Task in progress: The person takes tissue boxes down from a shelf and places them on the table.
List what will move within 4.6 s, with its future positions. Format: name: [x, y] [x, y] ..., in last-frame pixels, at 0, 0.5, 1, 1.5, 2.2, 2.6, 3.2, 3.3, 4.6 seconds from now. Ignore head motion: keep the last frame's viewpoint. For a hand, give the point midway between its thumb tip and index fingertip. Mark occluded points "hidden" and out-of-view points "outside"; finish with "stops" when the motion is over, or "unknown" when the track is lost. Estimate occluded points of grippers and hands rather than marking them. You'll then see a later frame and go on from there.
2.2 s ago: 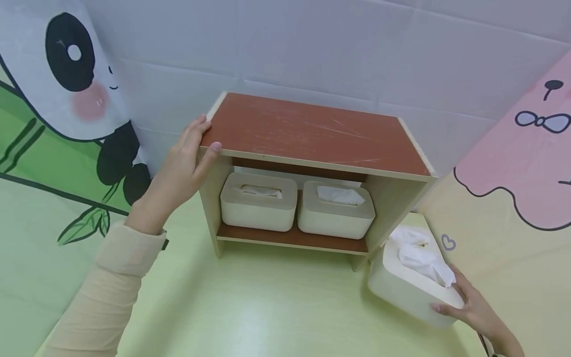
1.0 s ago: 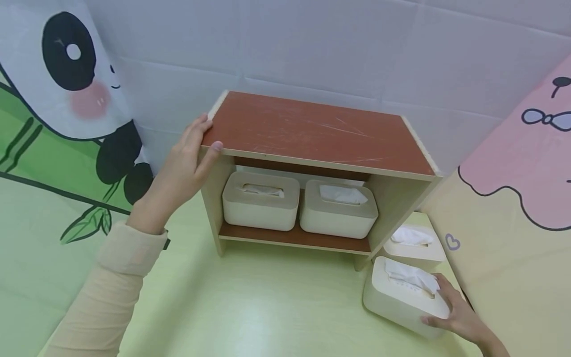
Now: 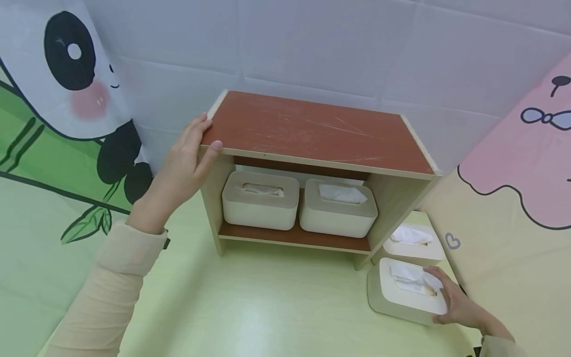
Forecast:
right hand: [419, 293] [421, 292] [425, 293] [430, 290] [432, 265] [414, 256] [378, 249] [367, 245] [335, 200]

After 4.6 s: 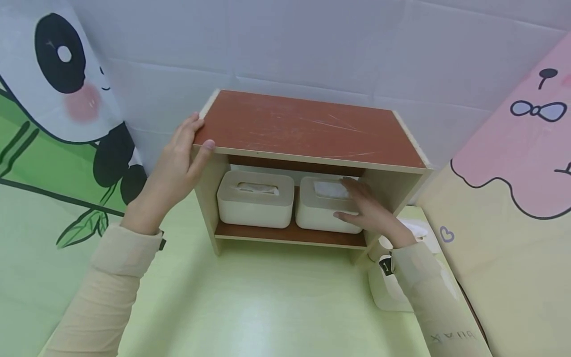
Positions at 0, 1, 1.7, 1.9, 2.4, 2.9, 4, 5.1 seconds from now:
cream tissue box: [332, 204] [332, 204] [333, 204] [333, 204] [333, 204] [333, 205] [334, 216] [331, 251]
right hand: [330, 197] [319, 193] [318, 198] [318, 198] [318, 198] [318, 200] [319, 213] [317, 251]

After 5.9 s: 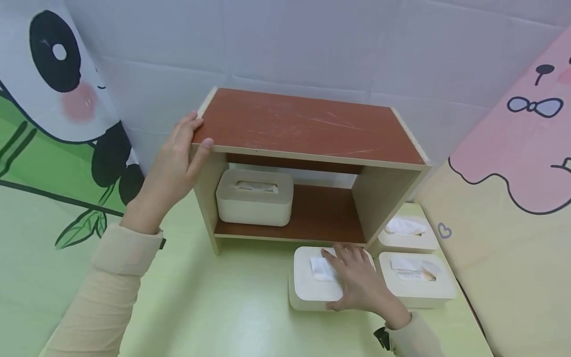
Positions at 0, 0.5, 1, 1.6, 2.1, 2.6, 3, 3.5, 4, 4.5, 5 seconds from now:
right hand: [316, 277] [316, 280] [314, 281] [314, 281] [314, 280] [311, 276] [309, 259] [301, 232] [284, 209] [272, 189] [265, 185]

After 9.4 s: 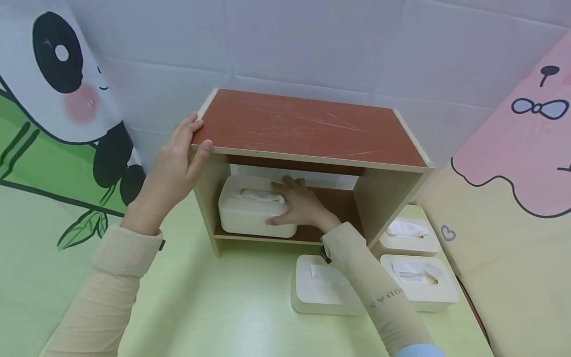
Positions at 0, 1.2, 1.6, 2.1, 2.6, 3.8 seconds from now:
cream tissue box: [259, 206] [251, 241] [246, 254] [240, 269] [243, 280] [244, 280]
right hand: [261, 202] [258, 240] [253, 253] [246, 268] [246, 277] [246, 281]

